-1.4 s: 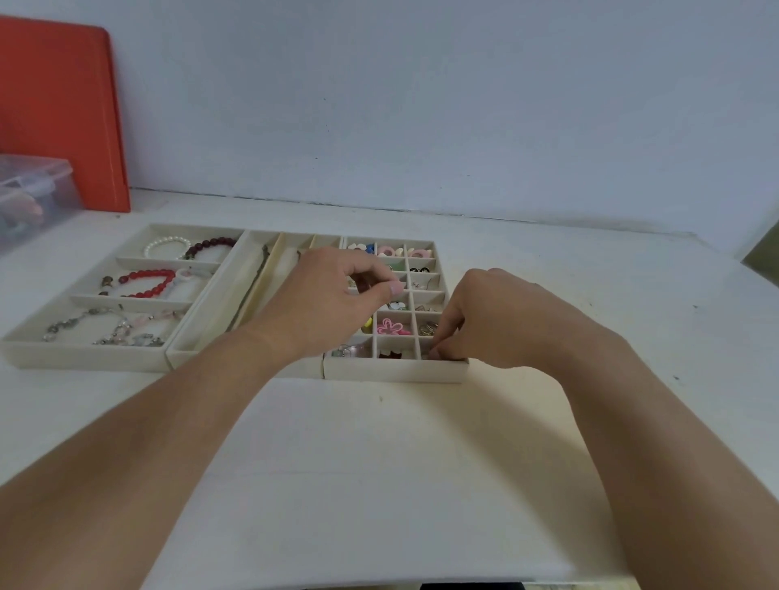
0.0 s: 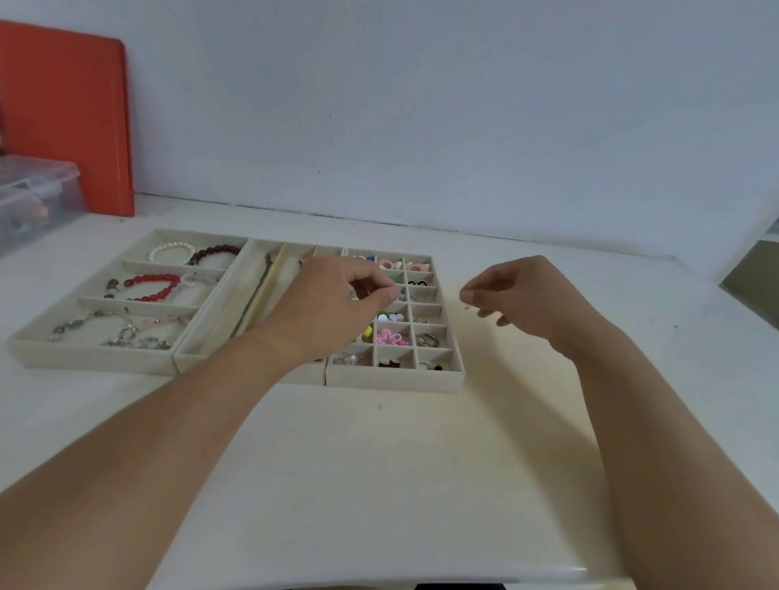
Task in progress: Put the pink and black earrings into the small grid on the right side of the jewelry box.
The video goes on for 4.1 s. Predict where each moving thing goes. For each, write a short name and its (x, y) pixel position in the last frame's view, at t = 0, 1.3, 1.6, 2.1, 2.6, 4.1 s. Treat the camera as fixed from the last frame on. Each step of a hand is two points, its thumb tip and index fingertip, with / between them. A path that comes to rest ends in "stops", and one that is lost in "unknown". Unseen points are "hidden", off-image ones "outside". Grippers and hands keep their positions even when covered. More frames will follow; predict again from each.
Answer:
small black earring: (466, 304) (410, 306) (406, 298) (402, 303) (428, 359) hidden
left hand: (393, 293)/(394, 299) (406, 309)/(408, 305) (401, 304)/(401, 304) stops
right hand: (465, 296)/(467, 300) (418, 320)/(411, 303) (406, 325)/(410, 301) (408, 307)/(407, 304) (431, 353)/(428, 352) (434, 356)/(430, 360)

